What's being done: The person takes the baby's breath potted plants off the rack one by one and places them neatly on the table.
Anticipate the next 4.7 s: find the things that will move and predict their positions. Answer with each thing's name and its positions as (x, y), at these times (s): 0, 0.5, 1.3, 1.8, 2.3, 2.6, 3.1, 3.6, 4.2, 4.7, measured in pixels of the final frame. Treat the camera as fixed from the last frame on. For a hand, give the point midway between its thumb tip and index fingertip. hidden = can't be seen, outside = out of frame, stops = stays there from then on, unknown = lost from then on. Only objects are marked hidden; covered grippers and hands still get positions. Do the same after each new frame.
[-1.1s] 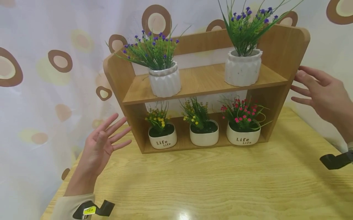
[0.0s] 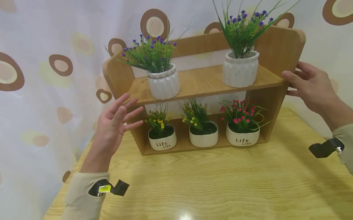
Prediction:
left hand: (135, 99) (142, 86) (152, 77) (158, 72) (163, 72) (164, 71) (165, 72) (165, 72) (165, 72) (163, 75)

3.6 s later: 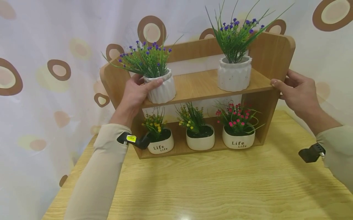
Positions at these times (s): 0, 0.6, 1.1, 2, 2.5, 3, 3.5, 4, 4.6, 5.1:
purple flowers in white ribbed pot: (157, 76) (157, 76) (154, 79) (145, 103) (137, 122) (126, 141) (110, 157) (93, 166) (86, 173) (81, 177)
left hand: (161, 76) (161, 77) (159, 79) (150, 103) (143, 120) (133, 140) (117, 155) (102, 162) (95, 170) (89, 174)

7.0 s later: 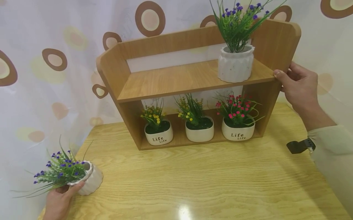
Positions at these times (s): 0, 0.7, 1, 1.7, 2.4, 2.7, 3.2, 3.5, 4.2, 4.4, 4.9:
left hand: (87, 171) (82, 174) (77, 181) (84, 192) (124, 173) (140, 162) (166, 146) (174, 137) (192, 113) (197, 102) (206, 75)

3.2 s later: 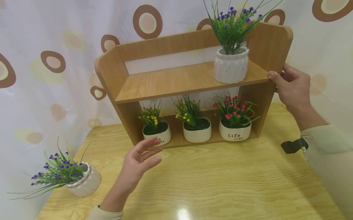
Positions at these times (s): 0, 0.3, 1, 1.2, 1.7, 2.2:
left hand: (163, 146) (171, 137) (189, 113) (193, 103) (203, 76) (213, 63)

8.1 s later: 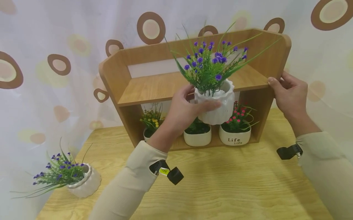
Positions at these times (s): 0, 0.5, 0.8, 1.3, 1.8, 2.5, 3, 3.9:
purple flowers in white ribbed pot: (213, 89) (201, 103) (195, 112) (185, 123) (172, 133) (153, 148) (139, 157) (128, 163)
left hand: (217, 92) (205, 107) (199, 113) (189, 126) (177, 135) (159, 149) (145, 154) (136, 161)

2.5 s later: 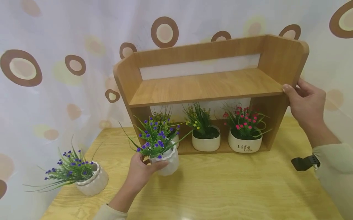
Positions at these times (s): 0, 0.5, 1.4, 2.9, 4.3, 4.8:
purple flowers in white ribbed pot: (162, 150) (147, 158) (136, 164) (129, 167) stops
left hand: (168, 151) (154, 156) (144, 163) (135, 164) (131, 168) (126, 181)

